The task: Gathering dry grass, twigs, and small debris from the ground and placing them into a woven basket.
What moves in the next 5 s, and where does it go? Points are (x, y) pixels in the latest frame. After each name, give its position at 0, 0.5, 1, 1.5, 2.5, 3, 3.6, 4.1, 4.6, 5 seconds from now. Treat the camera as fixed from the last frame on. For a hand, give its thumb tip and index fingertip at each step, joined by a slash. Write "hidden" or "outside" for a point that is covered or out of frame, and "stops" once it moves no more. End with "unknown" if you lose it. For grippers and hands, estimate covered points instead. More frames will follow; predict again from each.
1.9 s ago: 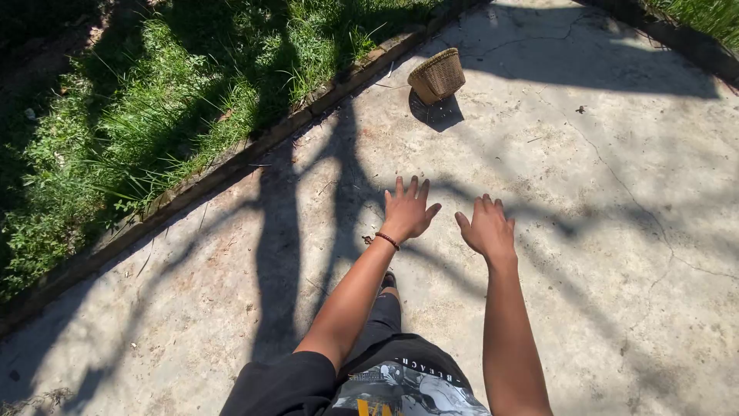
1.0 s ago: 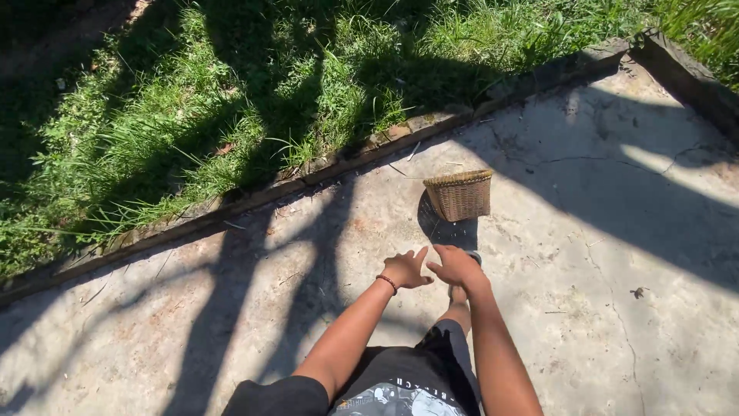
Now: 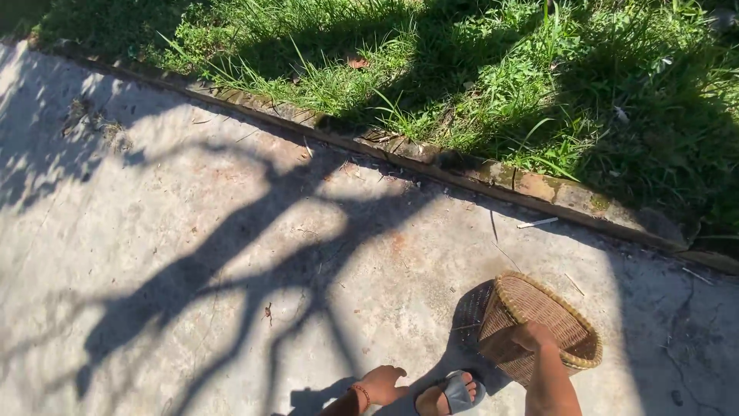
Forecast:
woven basket: (538, 328) (414, 346) outside outside (195, 351) (197, 332) (57, 280) (12, 222) (1, 162) outside
small dry leaf scrap: (268, 312) (268, 312) (268, 312) (268, 312) (266, 314) (244, 287) hidden hidden hidden hidden
left hand: (408, 391)/(405, 374) (363, 405)/outside outside outside (216, 366)/(216, 364) (205, 352)/(209, 350) (83, 313)/(93, 311) (33, 252)/(38, 254) (6, 194)/(37, 190) (62, 160)/(71, 161)
right hand: (514, 333)/(524, 330) outside/(382, 407) outside outside (277, 315)/(264, 321) (237, 290)/(237, 286) (51, 269)/(48, 263) (3, 200)/(26, 202) (17, 146)/(22, 151) outside

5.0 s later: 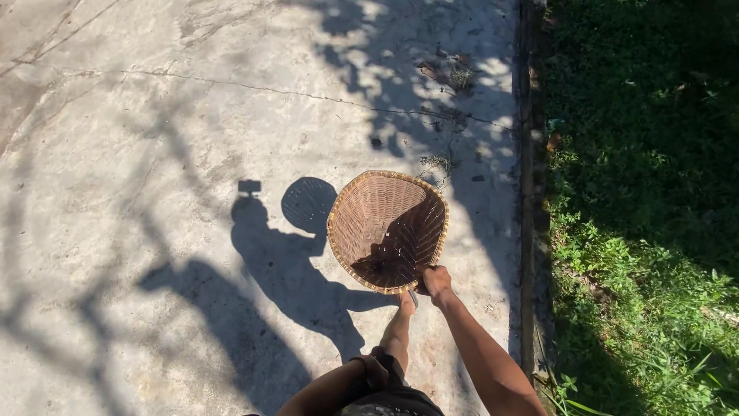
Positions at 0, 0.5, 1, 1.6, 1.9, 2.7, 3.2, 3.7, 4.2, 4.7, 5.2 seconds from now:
woven basket: (388, 231) (402, 180) (383, 174) (373, 185) stops
tangle of dry grass stems: (438, 166) (438, 166) (438, 166) (438, 166) (438, 166) (438, 168) (435, 146) (436, 144) (446, 145) (445, 158) (431, 169)
right hand: (419, 266)/(418, 272) (426, 200)/(433, 205) (408, 187)/(411, 192) (412, 189)/(416, 192) (433, 203)/(430, 186) (427, 181)/(425, 182) (438, 137)/(439, 136) (445, 126)/(444, 123) (471, 115)/(473, 116) (479, 120)/(481, 120) (437, 157)/(436, 154)

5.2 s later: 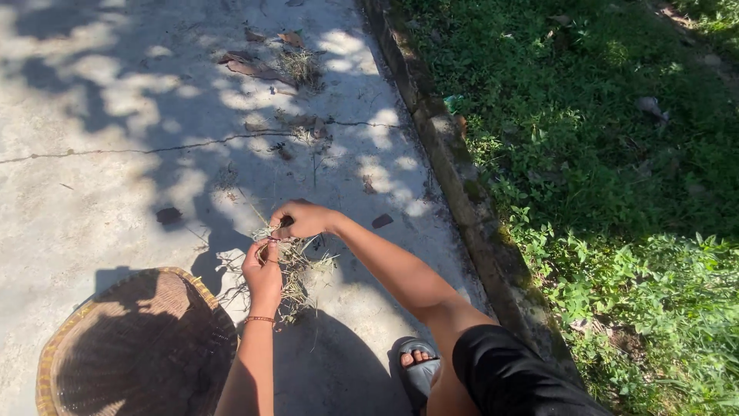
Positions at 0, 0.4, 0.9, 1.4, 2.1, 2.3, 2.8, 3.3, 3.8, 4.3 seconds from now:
tangle of dry grass stems: (283, 257) (274, 264) (293, 266) (283, 244) (208, 175) (251, 174) (256, 150) (291, 274) (200, 253) (225, 255)
left hand: (275, 244)/(277, 246) (263, 252)/(266, 255) (285, 264)/(284, 280) (312, 281)/(311, 282) (251, 260)/(227, 257) (237, 241)/(194, 243) (328, 282)/(320, 277) (307, 288)/(294, 283) (221, 262)/(181, 263) (230, 267)/(193, 263)
right hand: (280, 235)/(276, 228) (282, 239)/(268, 232) (297, 246)/(305, 238) (305, 179)/(312, 183) (205, 163)/(220, 155) (233, 166)/(254, 158) (240, 167)/(261, 152) (167, 370)/(135, 374) (218, 225)/(216, 198) (235, 250)/(230, 237)

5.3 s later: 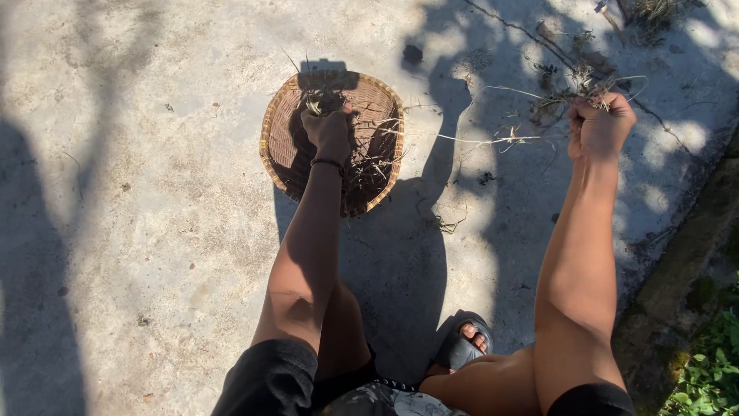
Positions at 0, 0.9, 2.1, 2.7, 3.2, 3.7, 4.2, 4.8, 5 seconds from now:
tangle of dry grass stems: (572, 98) (409, 94) (357, 163) stops
flat dark bark chip: (568, 220) (568, 220) (568, 220) (568, 220) (575, 233) hidden hidden hidden hidden
left hand: (347, 106)/(315, 107) (327, 144)/(318, 150) (369, 132)/(347, 108) (475, 160)/(480, 118) (453, 237)/(455, 218) (472, 188)/(461, 172) (449, 164)/(439, 151) (350, 114)/(358, 111) (347, 114)/(351, 112)
right hand: (580, 96)/(595, 102) (397, 89)/(410, 82) (411, 253)/(398, 235) (464, 185)/(457, 167) (554, 229)/(562, 216) (439, 222)/(447, 200) (461, 231)/(458, 225) (364, 160)/(353, 130) (380, 168)/(360, 124)

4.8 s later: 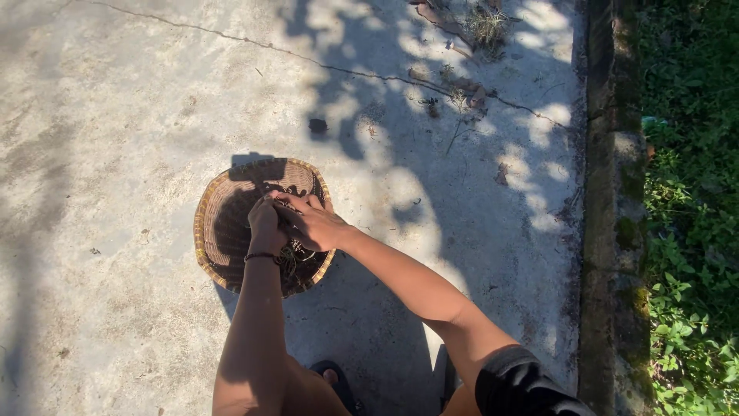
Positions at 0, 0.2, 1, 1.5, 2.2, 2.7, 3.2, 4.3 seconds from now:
woven basket: (264, 226) (264, 226) (264, 226) (264, 226) (282, 225) (255, 160) (234, 188) (228, 190)
dark lump of debris: (318, 126) (318, 126) (318, 126) (318, 126) (318, 126) (318, 126) (318, 126) (429, 116)
left hand: (271, 198)/(277, 192) (268, 198)/(271, 196) (294, 181)/(298, 181) (299, 205)/(293, 180) (358, 289)/(357, 293) (395, 267)/(399, 266) (374, 232)/(364, 237) (294, 149)/(286, 153)
right hand: (296, 233)/(276, 211) (313, 235)/(280, 204) (311, 176)/(299, 163) (301, 177)/(281, 191) (328, 209)/(331, 198) (301, 169)/(309, 152) (321, 154)/(322, 150) (432, 120)/(432, 120)

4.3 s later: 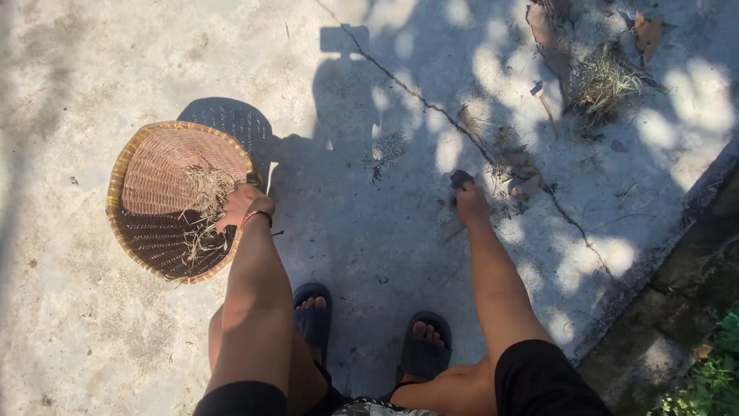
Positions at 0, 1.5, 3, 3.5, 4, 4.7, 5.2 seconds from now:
woven basket: (184, 201) (342, 134) (343, 138) (336, 152) stops
small clump of twigs and dry leaves: hidden hidden (473, 183) (433, 147) (369, 114) hidden hidden
left hand: (258, 193)/(249, 193) (378, 186)/(380, 179) (383, 195)/(369, 174) (404, 174)/(384, 109) (335, 120)/(359, 123) (338, 133)/(321, 124) (376, 142)/(367, 104)
right hand: (459, 190)/(459, 187) (550, 213)/(558, 210) (466, 194)/(467, 185) (440, 172)/(438, 157) (369, 131)/(372, 121) (362, 157)/(351, 148) (379, 118)/(358, 99)

